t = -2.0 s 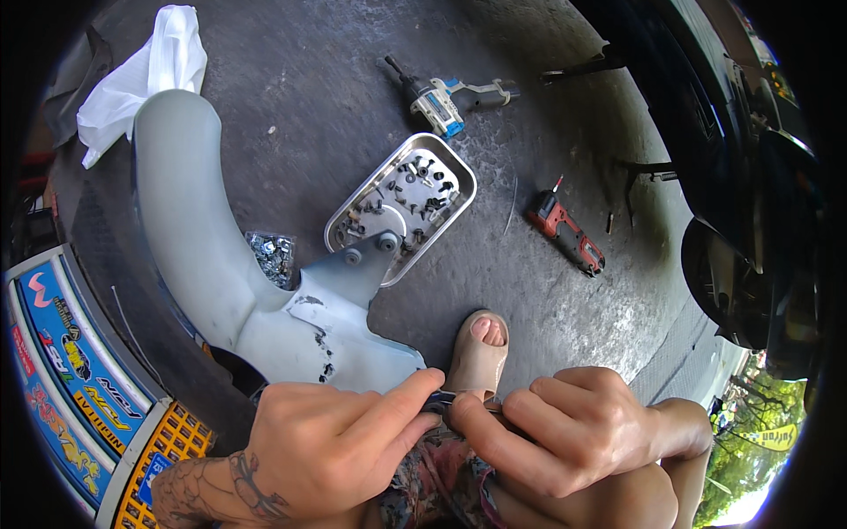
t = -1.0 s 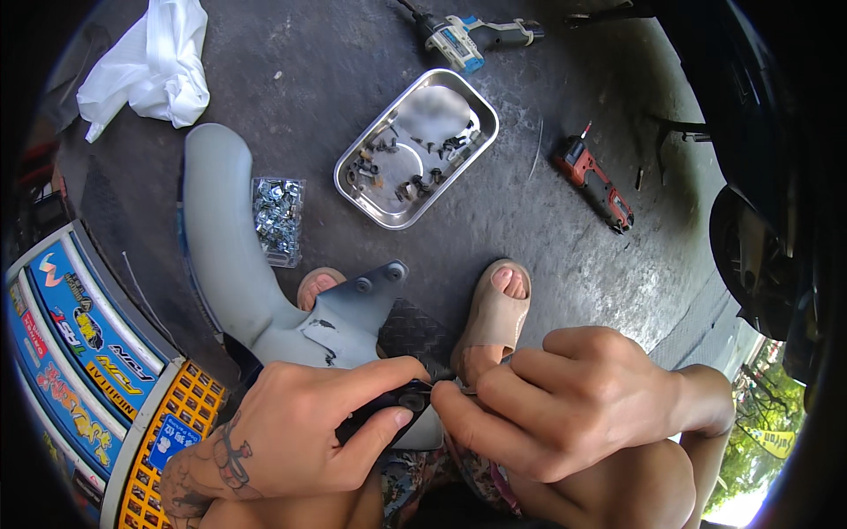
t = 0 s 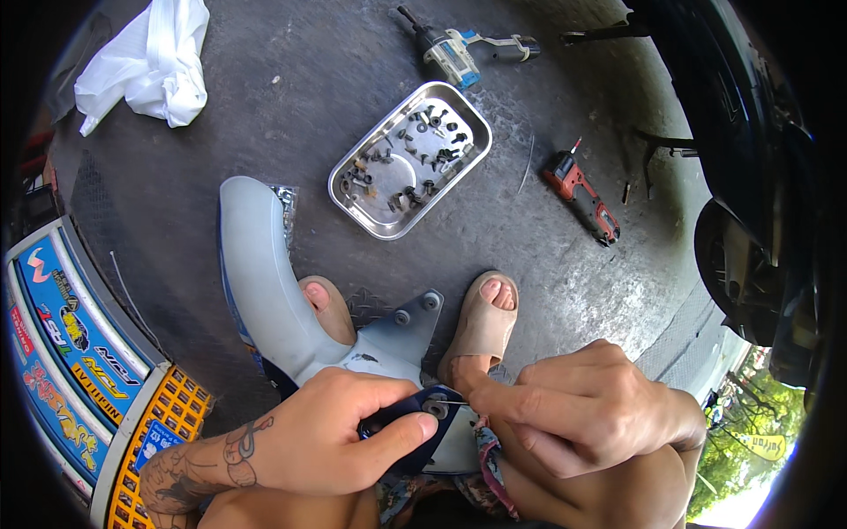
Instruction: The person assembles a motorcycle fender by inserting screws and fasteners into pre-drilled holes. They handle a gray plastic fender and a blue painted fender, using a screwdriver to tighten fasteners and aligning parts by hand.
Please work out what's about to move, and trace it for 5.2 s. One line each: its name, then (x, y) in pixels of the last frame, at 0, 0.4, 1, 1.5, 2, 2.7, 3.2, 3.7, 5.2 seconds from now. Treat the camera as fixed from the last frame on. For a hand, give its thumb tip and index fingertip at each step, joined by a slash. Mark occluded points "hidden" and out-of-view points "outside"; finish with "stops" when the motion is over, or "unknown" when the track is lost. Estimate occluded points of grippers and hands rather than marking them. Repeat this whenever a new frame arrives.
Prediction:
blue and gray motorcycle fender: (331, 360) (322, 362) (322, 357) (333, 352) (314, 340) (318, 342) (322, 336) (319, 329) (315, 322)
left hand: (429, 427)/(405, 431) (436, 430)/(402, 437) (435, 434)/(401, 441) (428, 401)/(394, 420) (422, 370)/(392, 409) (425, 370)/(396, 411) (425, 365)/(415, 398) (409, 357)/(394, 393) (399, 387)/(400, 376)
right hand: (524, 425)/(484, 394) (508, 431)/(485, 394) (504, 422)/(486, 393) (502, 418)/(486, 393) (529, 399)/(520, 361) (497, 363)/(511, 340) (491, 386)/(514, 380) (484, 376)/(508, 382) (470, 379)/(488, 365)

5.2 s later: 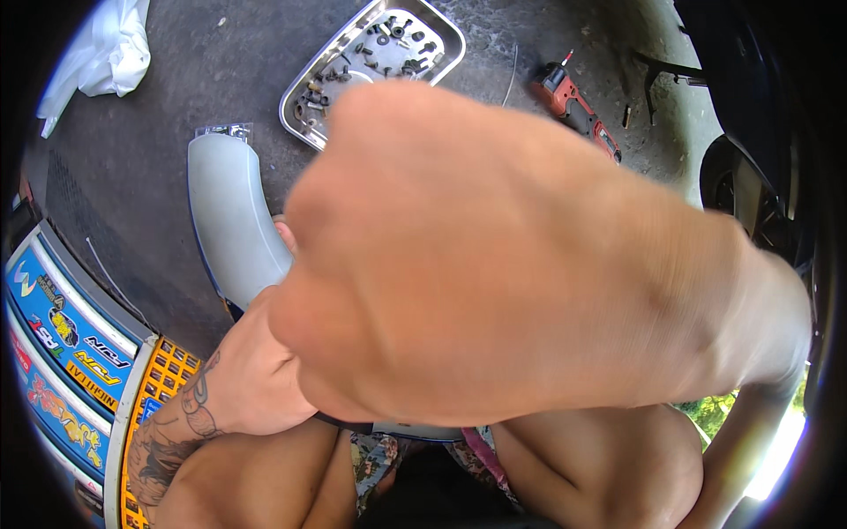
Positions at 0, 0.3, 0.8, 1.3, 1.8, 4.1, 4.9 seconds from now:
blue and gray motorcycle fender: (251, 264) (251, 255) (133, 158) (79, 103) (71, 108) (91, 122) hidden
thin screwdriver with dark handle: hidden hidden (312, 320) (72, 263) (72, 201) (78, 204) hidden
left hand: (356, 335)/(359, 321) (351, 319)/(346, 332) (153, 285)/(160, 331) (58, 278)/(112, 304) (60, 215)/(106, 227) (82, 222)/(98, 220) (47, 253)/(83, 228)
right hand: (434, 324)/(455, 305) (422, 313)/(441, 294) (502, 363)/(422, 255) unknown

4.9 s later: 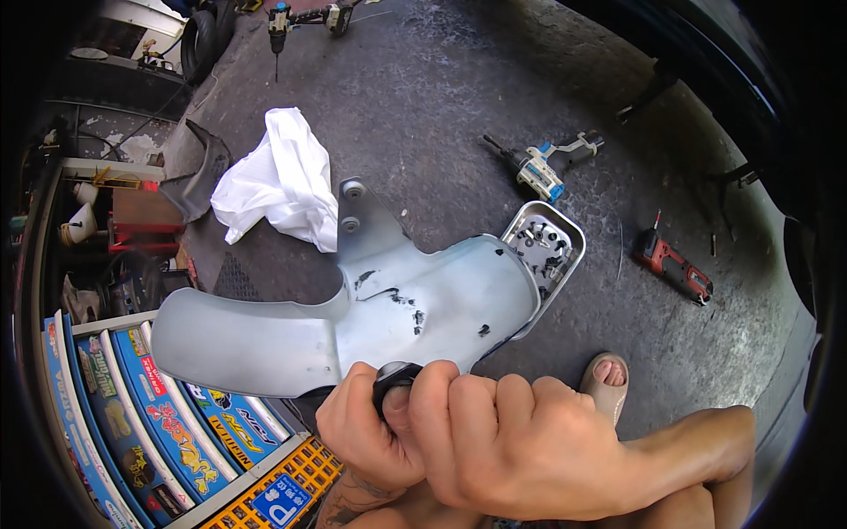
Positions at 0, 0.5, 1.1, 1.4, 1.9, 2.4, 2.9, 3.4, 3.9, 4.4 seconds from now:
blue and gray motorcycle fender: (377, 317) (364, 311) (381, 318) (385, 314) (399, 316) (390, 314) (375, 319) (371, 306) (383, 307) (390, 319)
thin screwdriver with dark handle: (419, 386) (424, 403) (415, 399) (467, 422) (427, 392) (437, 371) (439, 383) (455, 377) hidden hidden
left hand: (419, 388)/(404, 376) (391, 390)/(379, 404) (408, 385)/(387, 402) (407, 381)/(395, 401) (390, 373)/(395, 396) (413, 369)/(398, 391) (424, 380)/(403, 401) (418, 373)/(393, 399) (421, 353)/(396, 382) (444, 358)/(414, 368)
right hand: (447, 389)/(418, 379) (472, 469)/(466, 447) (423, 434)/(459, 413) (467, 411)/(463, 397) (492, 414)/(453, 378) (512, 407)/(466, 364) (508, 437)/(466, 376) (502, 419)/(462, 373) (452, 391)/(461, 367) (472, 390)/(467, 342)

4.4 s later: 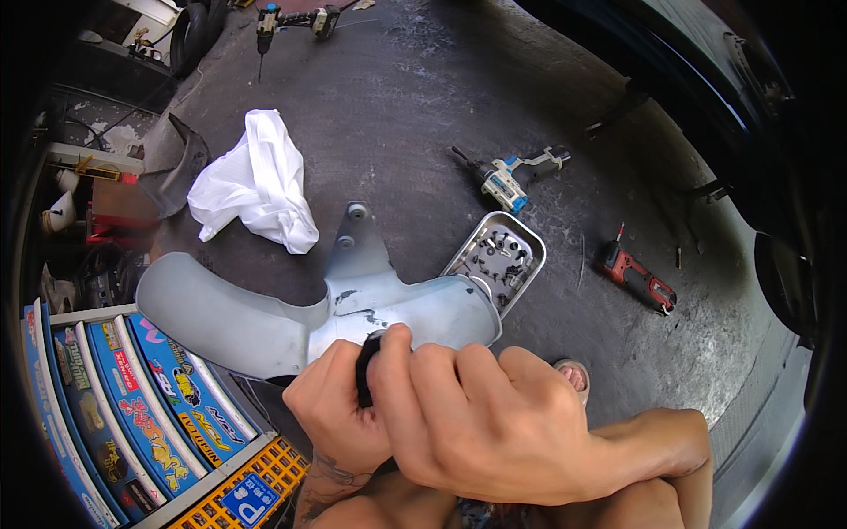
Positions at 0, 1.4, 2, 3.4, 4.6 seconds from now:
left hand: (400, 355)/(372, 364) (336, 354)/(320, 362) (372, 359)/(357, 372) (330, 373)/(343, 390) (379, 369)/(368, 389)
right hand: (423, 383)/(417, 338) (407, 400)/(397, 365) (418, 383)/(358, 370) (443, 422)/(401, 365) (440, 393)/(413, 374)

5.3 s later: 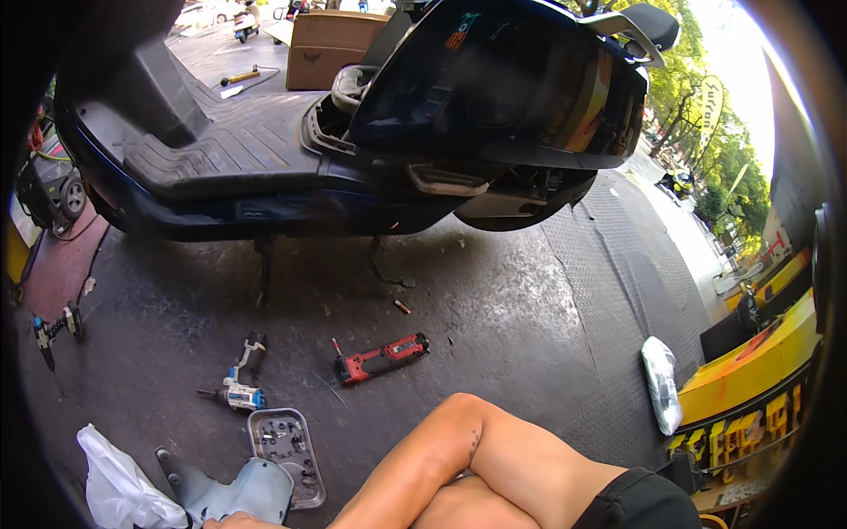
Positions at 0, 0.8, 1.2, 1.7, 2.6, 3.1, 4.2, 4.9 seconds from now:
blue and gray motorcycle fender: (222, 497) outside outside outside outside outside outside outside
thin screwdriver with dark handle: hidden (247, 473) outside outside outside outside (249, 473) (270, 510)
left hand: outside outside outside outside outside outside (250, 525)/(233, 502) (276, 520)/(272, 499)
right hand: outside (235, 502)/(232, 495) outside outside outside outside (255, 492)/(246, 485) (287, 511)/(265, 507)

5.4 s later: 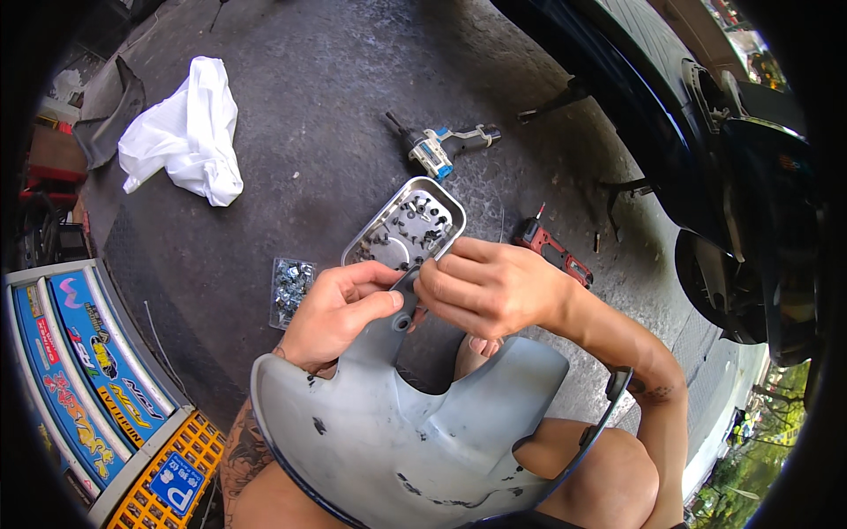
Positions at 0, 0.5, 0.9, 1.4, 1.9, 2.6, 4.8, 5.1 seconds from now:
blue and gray motorcycle fender: (421, 434) (405, 431) (439, 402) (419, 281) (415, 274) (370, 282) (357, 330) (395, 301)
thin screwdriver with dark handle: (420, 277) (428, 280) (574, 276) (487, 346) (540, 383) (389, 366) (460, 417) (484, 408)
left hand: (395, 300)/(410, 288) (372, 295)/(395, 282) (343, 261)/(358, 280) (374, 292)/(408, 290) (388, 332)/(443, 339) (385, 352)/(384, 330) (413, 355)/(407, 362) (424, 355)/(411, 344)
right hand: (438, 309)/(438, 291) (444, 290)/(435, 275) (553, 215)/(521, 234) (454, 351)/(458, 309) (470, 354)/(478, 334) (456, 463)/(441, 359) (443, 394)/(431, 380) (461, 383)/(462, 370)

